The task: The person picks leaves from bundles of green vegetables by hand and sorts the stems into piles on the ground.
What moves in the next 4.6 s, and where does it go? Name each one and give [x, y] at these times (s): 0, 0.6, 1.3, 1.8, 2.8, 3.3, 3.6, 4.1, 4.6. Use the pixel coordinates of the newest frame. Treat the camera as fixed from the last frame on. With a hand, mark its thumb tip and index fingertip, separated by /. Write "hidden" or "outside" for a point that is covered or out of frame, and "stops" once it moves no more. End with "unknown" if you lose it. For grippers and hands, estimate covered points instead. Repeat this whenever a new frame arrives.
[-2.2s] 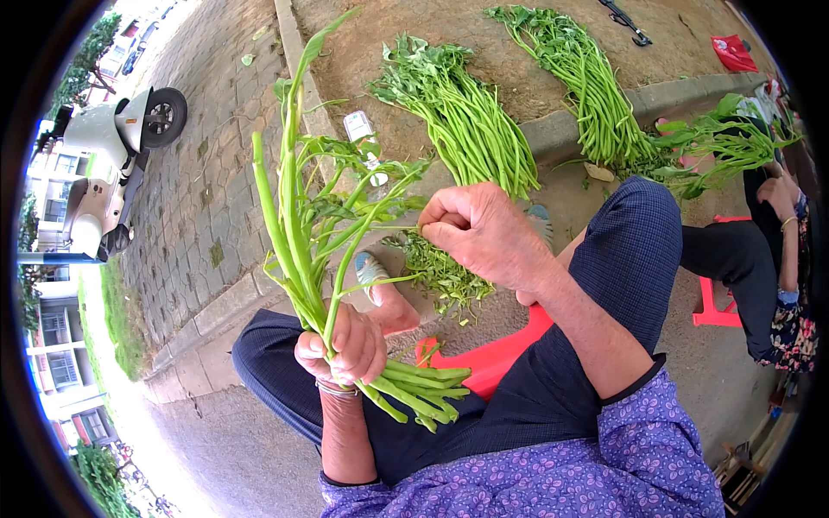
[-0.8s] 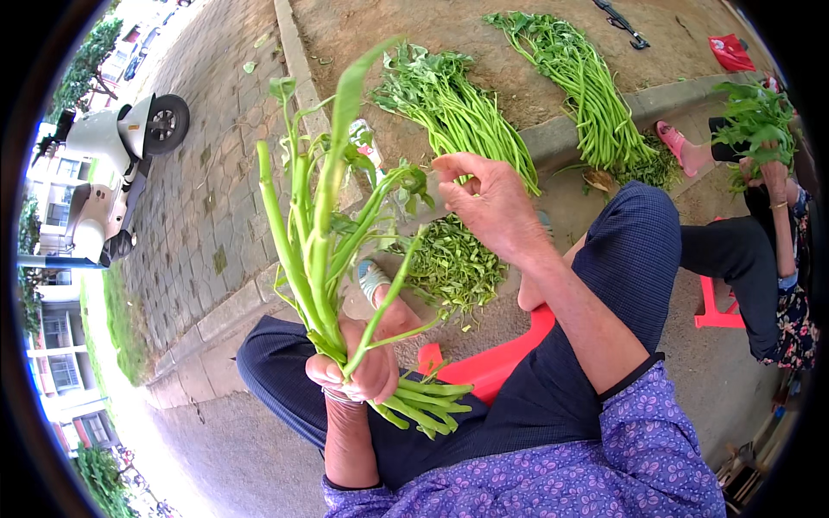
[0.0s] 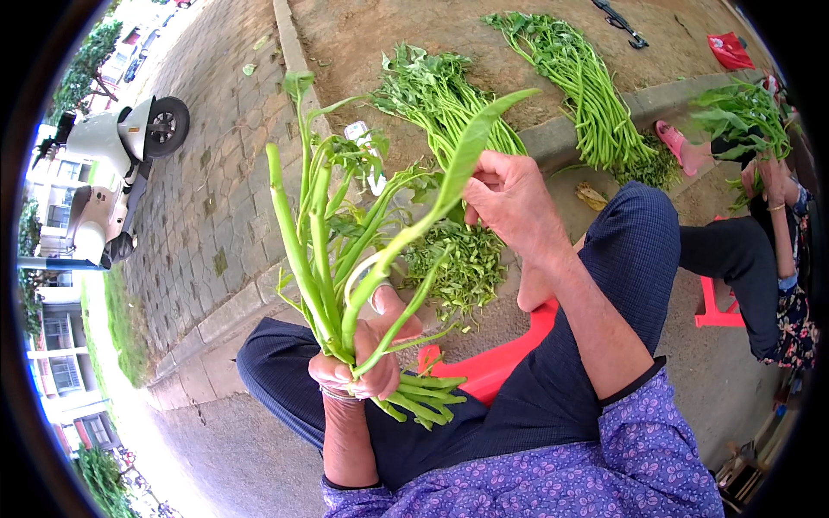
bunch of green water spinach stems: [337, 298] [371, 286] [371, 277] [365, 283] [408, 249] [412, 247] [413, 245] [414, 240] [380, 241]
left hand: [337, 377]/[354, 376] [372, 383]/[398, 365] [362, 347]/[400, 325] [358, 343]/[392, 327] [425, 309]/[423, 311] [422, 292]/[419, 301] [420, 291]/[418, 297] [418, 285]/[410, 288] [407, 281]/[406, 288]
right hand: [460, 181]/[453, 179] [442, 188]/[431, 162] [468, 194]/[462, 213] [458, 209]/[451, 212] [479, 209]/[478, 210] [482, 214]/[480, 213] [481, 215]/[477, 211] [478, 217]/[473, 213] [459, 219]/[455, 228]

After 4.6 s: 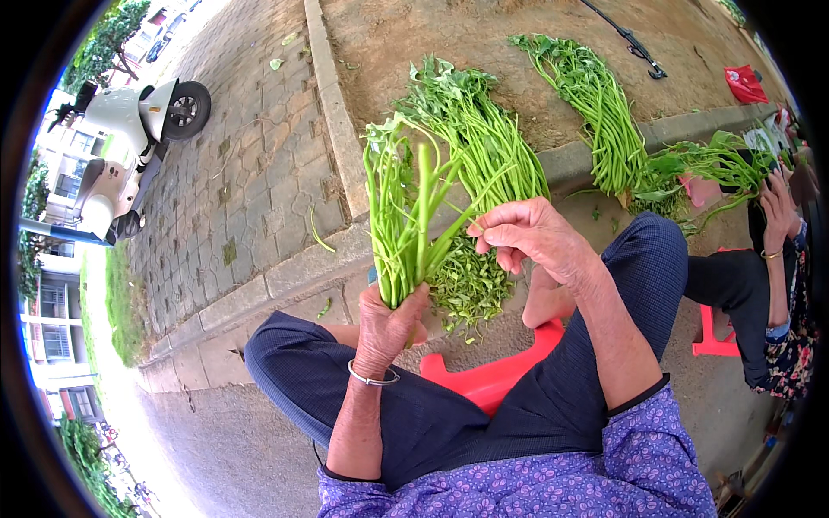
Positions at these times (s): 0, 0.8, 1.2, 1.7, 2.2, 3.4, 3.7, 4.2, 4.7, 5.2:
bunch of green water spinach stems: [404, 246] [366, 249] [372, 252] [383, 255] [381, 255] [400, 257] [400, 256] [397, 256] [425, 262] [417, 260]
left hand: [425, 287]/[423, 294] [397, 279]/[400, 276] [405, 288]/[406, 281] [416, 292]/[416, 287] [414, 294]/[415, 288] [425, 298]/[424, 301] [424, 298]/[423, 301] [422, 298]/[422, 302] [437, 316]/[433, 316] [432, 311]/[430, 312]
right hand: [483, 231]/[478, 240] [476, 258]/[464, 261] [492, 247]/[490, 233] [466, 230]/[458, 224] [465, 232]/[462, 228] [479, 224]/[474, 228] [484, 218]/[479, 219] [488, 232]/[486, 231] [487, 196]/[476, 175] [493, 202]/[491, 197]

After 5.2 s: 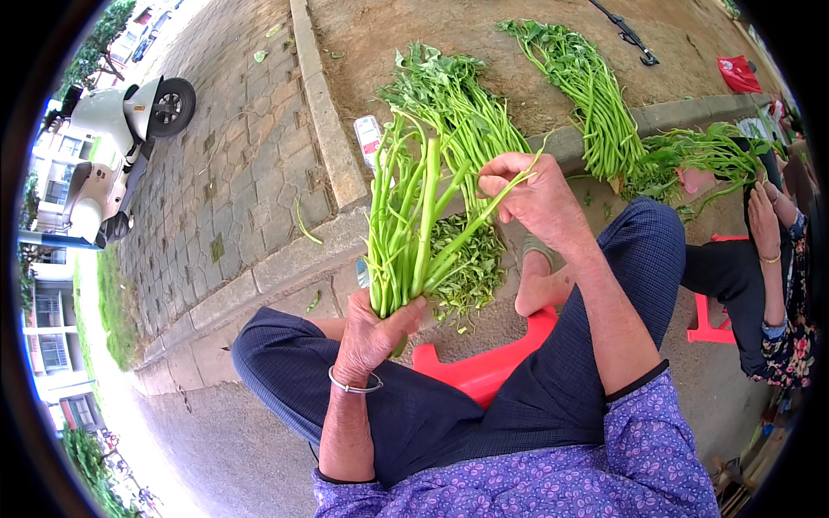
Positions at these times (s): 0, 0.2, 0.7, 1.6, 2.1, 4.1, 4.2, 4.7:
bunch of green water spinach stems: [404, 249] [399, 246] [427, 241] [433, 245] [466, 249] [429, 247] [431, 247] [405, 248]
left hand: [421, 302]/[419, 303] [418, 296]/[417, 299] [430, 300]/[428, 302] [431, 306]/[430, 304] [446, 313]/[444, 310] [415, 306]/[413, 306] stops
right hand: [482, 187]/[480, 182] [491, 187]/[488, 186] [531, 150]/[527, 150] [536, 190]/[519, 189] [514, 189]/[504, 170] [534, 145]/[532, 143] [536, 140]/[534, 139] [516, 219]/[517, 226]

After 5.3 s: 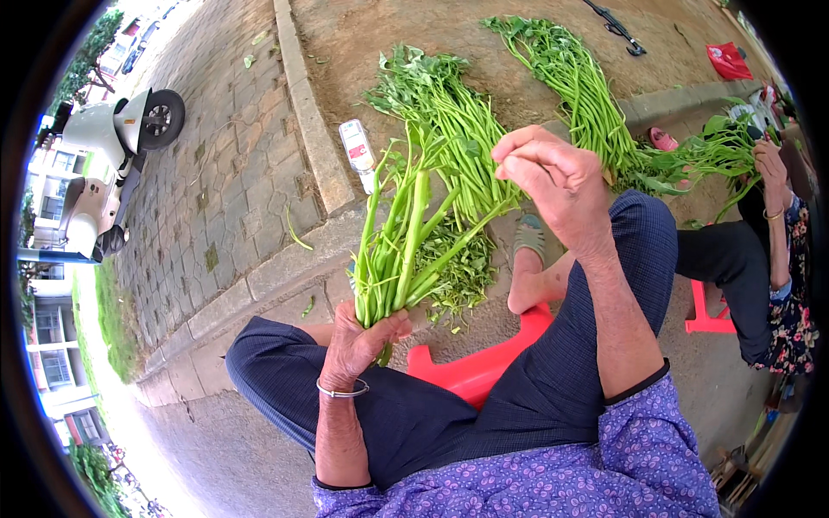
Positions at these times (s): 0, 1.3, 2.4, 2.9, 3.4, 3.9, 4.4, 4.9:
bunch of green water spinach stems: [392, 256] [404, 264] [406, 267] [409, 267] [380, 248] [366, 243] [370, 251] [375, 253]
left hand: [401, 312]/[404, 315] [408, 333]/[406, 332] [407, 332]/[405, 330] [408, 332]/[406, 331] [393, 304]/[396, 314] [383, 291]/[385, 303] [409, 286]/[405, 267] [411, 291]/[409, 280]
right hand: [507, 166]/[496, 158] [470, 187]/[454, 186] [471, 203]/[471, 199] [502, 146]/[500, 138] [524, 135]/[517, 139] [489, 172]/[486, 176] [419, 244]/[418, 250] [417, 243]/[413, 248]

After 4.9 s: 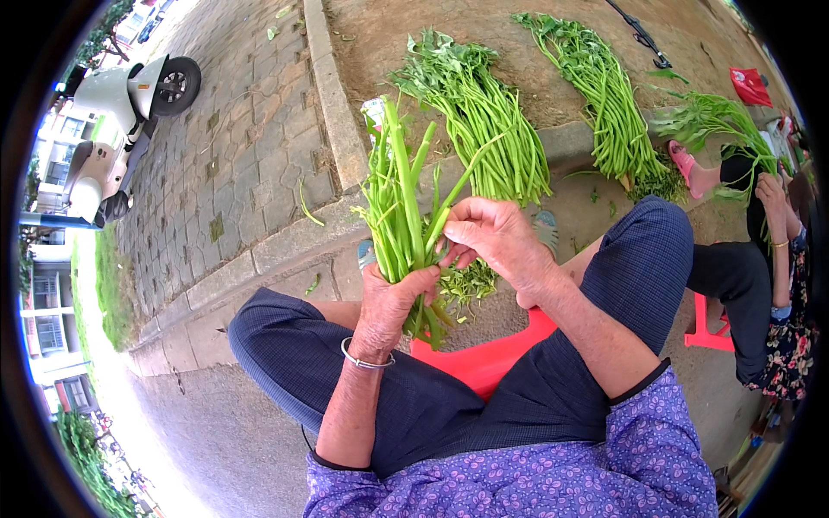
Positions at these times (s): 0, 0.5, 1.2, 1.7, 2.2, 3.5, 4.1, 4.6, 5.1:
bunch of green water spinach stems: [402, 231] [401, 227] [379, 229] [374, 224] [389, 227] [394, 228] [383, 225] [395, 226] [400, 224]
left hand: [435, 273]/[433, 262] [429, 273]/[427, 272] [407, 259]/[407, 262] [407, 254]/[407, 253] [421, 264]/[422, 247] [426, 266]/[423, 267] [418, 259]/[419, 259] [429, 268]/[426, 268] [431, 274]/[428, 270]
right hand: [447, 224]/[442, 230] [450, 246]/[450, 261] [430, 276]/[435, 267] [446, 268]/[459, 267] [457, 260]/[444, 245] [442, 278]/[452, 276] [446, 270]/[459, 270] [436, 265]/[441, 260] [464, 235]/[471, 232]

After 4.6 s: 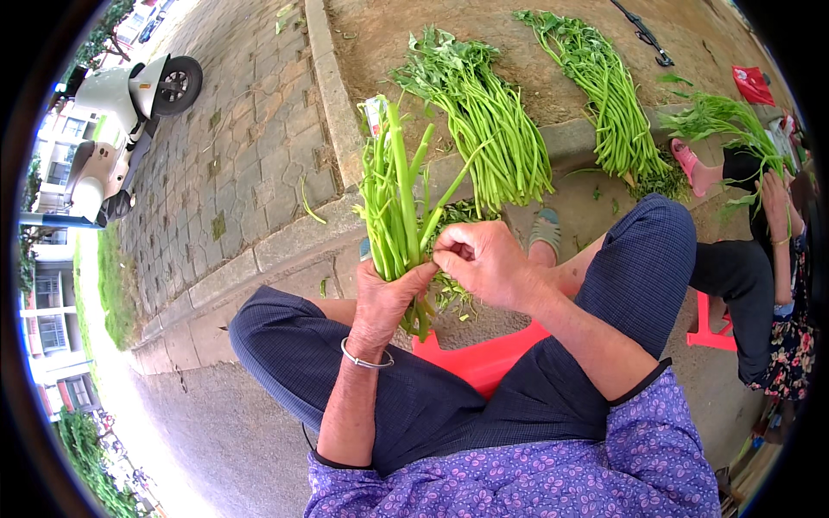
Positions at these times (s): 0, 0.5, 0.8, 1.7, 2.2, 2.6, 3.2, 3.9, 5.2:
bunch of green water spinach stems: [396, 223] [401, 222] [426, 220] [454, 228] [446, 230] [417, 222] [395, 228] [381, 231] [383, 231]
left hand: [430, 265]/[427, 265] [432, 272]/[430, 267] [447, 279]/[444, 278] [446, 280]/[439, 282] [444, 276]/[441, 279] [436, 268]/[437, 268] [422, 260]/[424, 257] [407, 252]/[411, 260] [413, 258]/[414, 266]
right hand: [438, 263]/[443, 257] [466, 232]/[473, 229] [487, 198]/[482, 181] [485, 218]/[495, 210] [500, 204]/[497, 196] [490, 198]/[487, 192] [495, 192]/[488, 190] [491, 204]/[478, 218] [509, 163]/[513, 171]

